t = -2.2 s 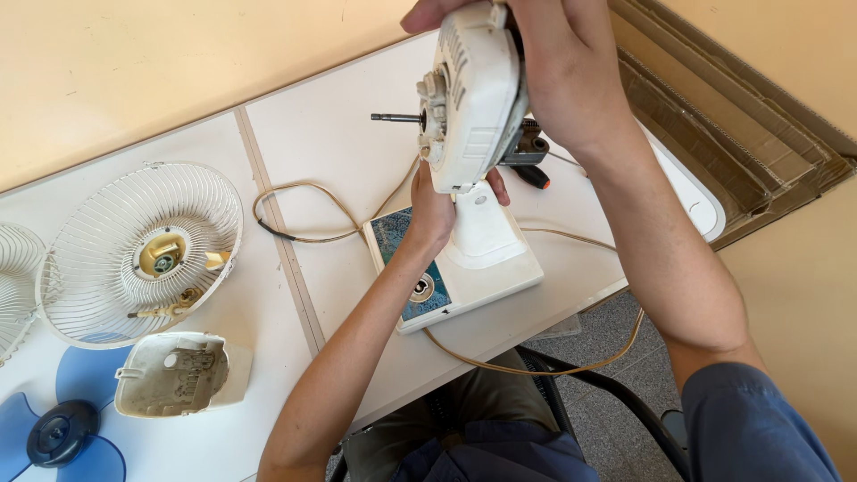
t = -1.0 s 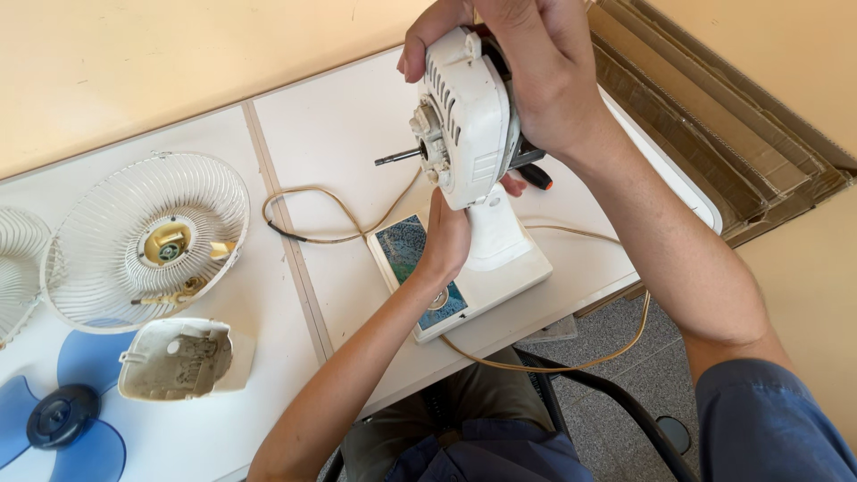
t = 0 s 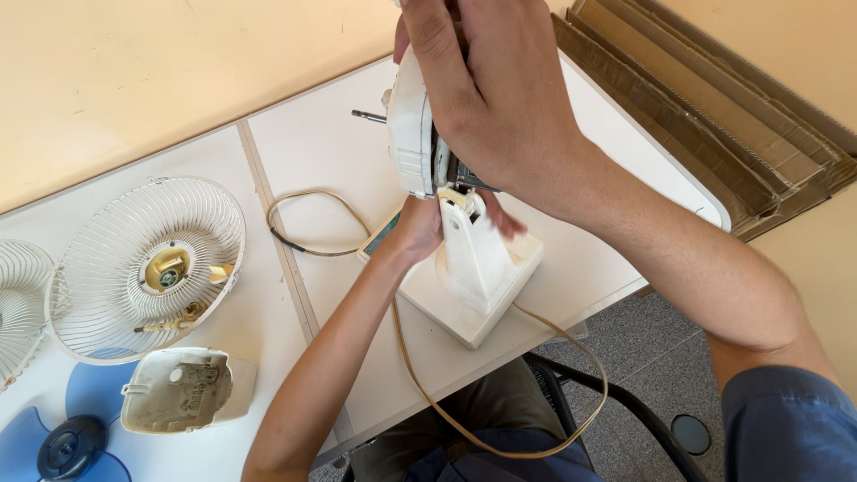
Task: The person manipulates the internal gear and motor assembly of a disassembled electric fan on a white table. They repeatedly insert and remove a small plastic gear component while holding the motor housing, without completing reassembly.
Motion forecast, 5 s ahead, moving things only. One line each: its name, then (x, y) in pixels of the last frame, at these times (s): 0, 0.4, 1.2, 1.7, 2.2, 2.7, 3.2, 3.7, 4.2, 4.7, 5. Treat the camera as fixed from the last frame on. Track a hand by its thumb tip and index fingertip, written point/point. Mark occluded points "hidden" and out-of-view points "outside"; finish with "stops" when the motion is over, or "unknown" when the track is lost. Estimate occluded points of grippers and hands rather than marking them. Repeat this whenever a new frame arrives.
white fan body with exposed motor: (458, 204) (457, 205) (462, 204) (467, 215) (469, 205) (468, 208) (465, 212) (469, 199) (474, 203) stops
metal bolt with cream plastic wing knob: hidden hidden hidden hidden hidden hidden (446, 58) (487, 39) (640, 129) (544, 222) (542, 224)
left hand: (445, 153)/(489, 208) (501, 213)/(470, 187) (505, 213)/(481, 204) (498, 237)/(482, 232) (501, 224)/(500, 199) (504, 230)/(494, 219) (503, 227)/(489, 217) (506, 224)/(490, 211) (509, 230)/(488, 218) (470, 222)/(474, 227) (472, 222)/(473, 228)
right hand: (440, 14)/(418, 38) (414, 11)/(417, 47) (435, 14)/(446, 60) (470, 62)/(452, 79) (490, 23)/(493, 60) (477, 31)/(478, 58) (479, 69)/(459, 74) (545, 9)/(515, 22) (664, 125)/(620, 144) (542, 218)/(515, 227) (536, 217)/(526, 244)

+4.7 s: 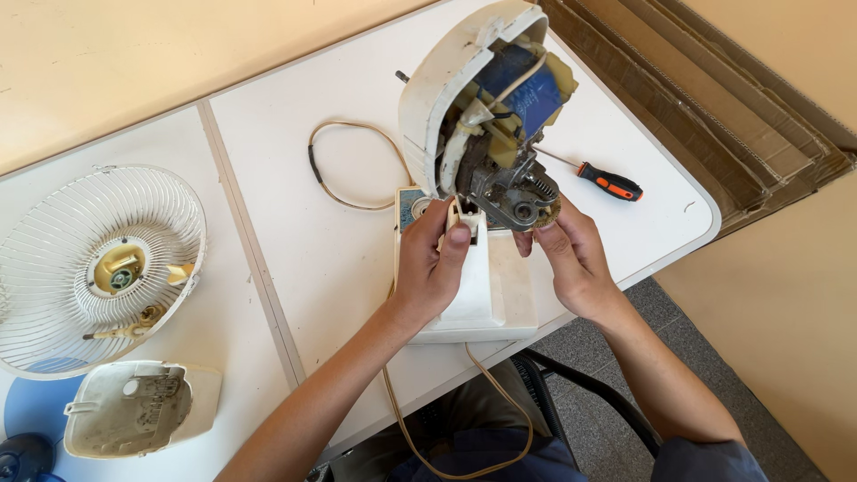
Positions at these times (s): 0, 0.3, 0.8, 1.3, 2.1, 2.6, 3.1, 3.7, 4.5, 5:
white fan body with exposed motor: (471, 208) (470, 207) (467, 208) (467, 208) (465, 212) (460, 217) (454, 220) (447, 221) (451, 219) (460, 211)
metal bolt with cream plastic wing knob: (546, 224) (544, 226) (539, 231) (535, 235) (543, 230) (544, 227) (545, 234) (543, 214) (540, 220) (532, 237)
left hand: (463, 225)/(467, 226) (466, 225)/(466, 227) (463, 223)/(468, 220) (462, 224)/(468, 219) (454, 225)/(467, 213) (452, 229)/(460, 232) (451, 238)/(455, 245) (447, 242)/(459, 235) (450, 241)/(456, 243) (455, 235)/(462, 228)
right hand: (544, 220)/(513, 227) (537, 217)/(525, 246) (521, 231)/(514, 222) (539, 210)/(542, 194) (534, 235)/(521, 213) (532, 243)/(534, 205) (533, 265)/(536, 203) (543, 226)/(538, 199) (537, 227)/(549, 250) (534, 214)/(510, 236)

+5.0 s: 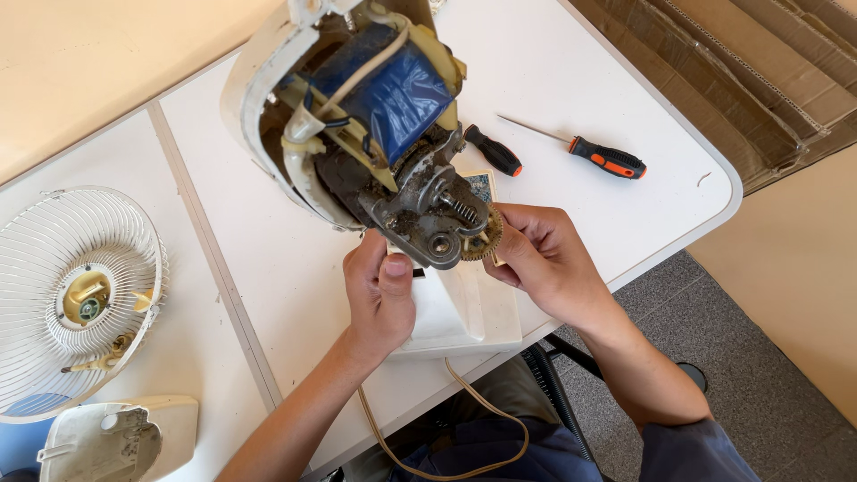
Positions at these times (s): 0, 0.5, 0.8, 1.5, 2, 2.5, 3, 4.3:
white fan body with exposed motor: (408, 228) (410, 224) (409, 223) (403, 210) (403, 205) (411, 203) (414, 202) (422, 201)
metal bolt with cream plastic wing knob: (493, 250) (488, 253) (471, 251) (488, 244) (485, 241) (495, 234) stops
left hand: (395, 263)/(420, 240) (396, 257)/(421, 224) (399, 259)/(418, 212) (402, 247)/(438, 215) (401, 241)/(436, 212) (301, 146)/(300, 45) (382, 45)/(416, 36) (371, 45)/(417, 45)
right hand: (492, 227)/(471, 249) (494, 226)/(472, 251) (482, 241)/(500, 219) (498, 266)/(500, 225) (491, 211)/(503, 241) (505, 240)/(510, 216) (502, 253)/(510, 214) (501, 194)/(513, 250)

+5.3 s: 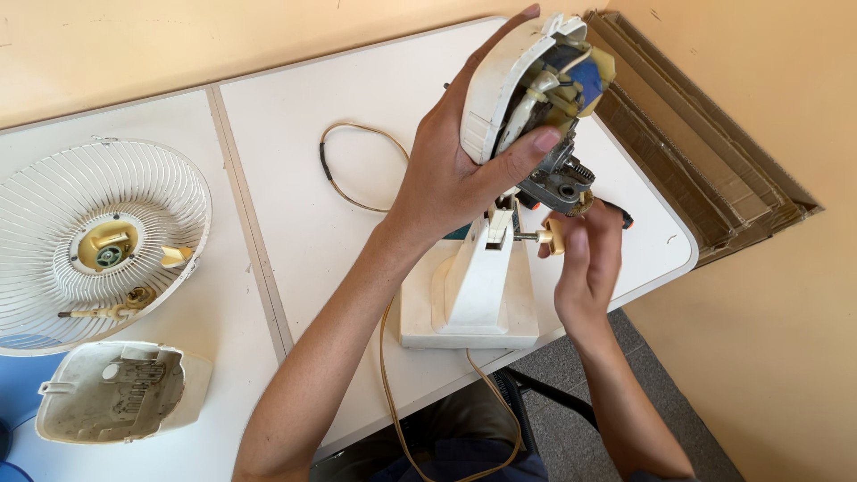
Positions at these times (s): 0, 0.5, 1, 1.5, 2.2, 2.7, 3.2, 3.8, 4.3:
left hand: (556, 143)/(520, 38) (566, 180)/(535, 52) (564, 212)/(532, 79) (562, 201)/(530, 69) (567, 209)/(534, 70) (534, 214)/(527, 71) (118, 186)/(340, 141) (130, 237)/(303, 218) (310, 201)/(359, 191)
right hand: (574, 227)/(556, 221) (555, 202)/(550, 240) (550, 235)/(547, 224) (559, 201)/(543, 229) (571, 239)/(545, 253) (566, 213)/(545, 221) (550, 232)/(544, 225) (541, 229)/(537, 222) (548, 226)/(537, 219)

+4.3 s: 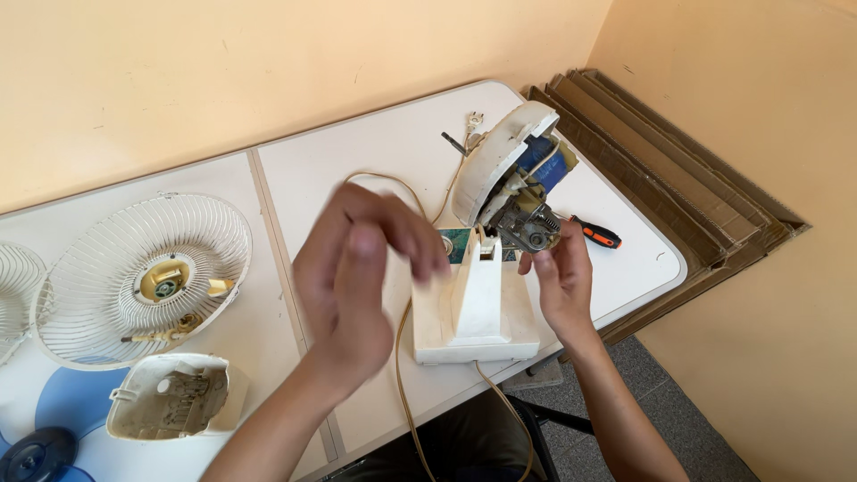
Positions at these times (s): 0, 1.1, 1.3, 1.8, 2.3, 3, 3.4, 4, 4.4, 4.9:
white fan body with exposed motor: (489, 241) (491, 247) (491, 247) (493, 248) (493, 248) (490, 247) (456, 236) (375, 218) stops
metal bolt with cream plastic wing knob: hidden (540, 261) (537, 262) (529, 259) (522, 255) (508, 249) (500, 245) (415, 215) stops
left hand: (343, 222)/(377, 217) (499, 283)/(483, 237) (499, 282)/(484, 235) (500, 282)/(484, 234) (501, 283)/(484, 235) (500, 284)/(483, 239) (481, 279)/(455, 219) (404, 253)/(378, 210) (400, 259)/(369, 210) (399, 262)/(365, 210)
right hand: (537, 248)/(529, 244) (551, 248)/(538, 250) (555, 257)/(533, 266) (534, 261)/(541, 236) (547, 236)/(528, 257) (535, 242)/(525, 252) (497, 220)/(509, 256) (417, 223)/(416, 213) (429, 215)/(421, 241) (429, 225)/(420, 228)

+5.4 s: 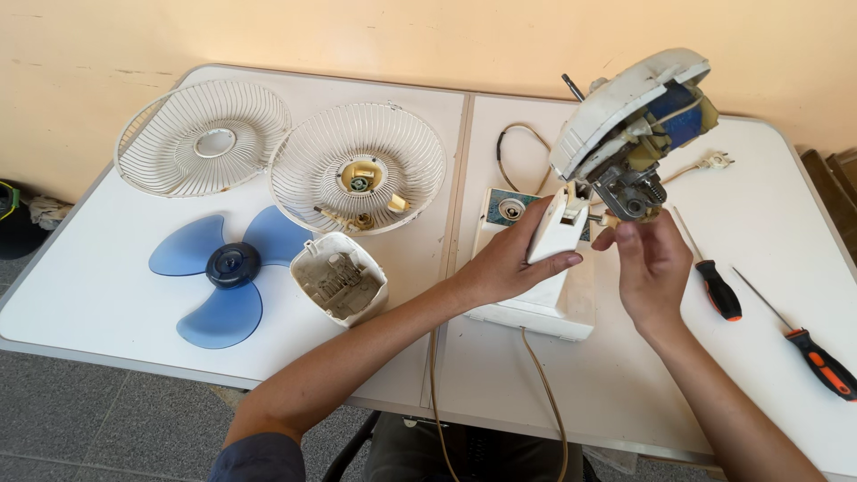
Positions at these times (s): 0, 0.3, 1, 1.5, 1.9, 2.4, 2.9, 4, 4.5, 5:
right hand: (623, 223)/(617, 214) (630, 208)/(609, 247) (613, 209)/(605, 238) (622, 213)/(614, 239) (631, 210)/(613, 214) (623, 215)/(607, 223) (623, 216)/(619, 202) (621, 220)/(611, 224) (610, 223)/(609, 212) (634, 232)/(608, 228)

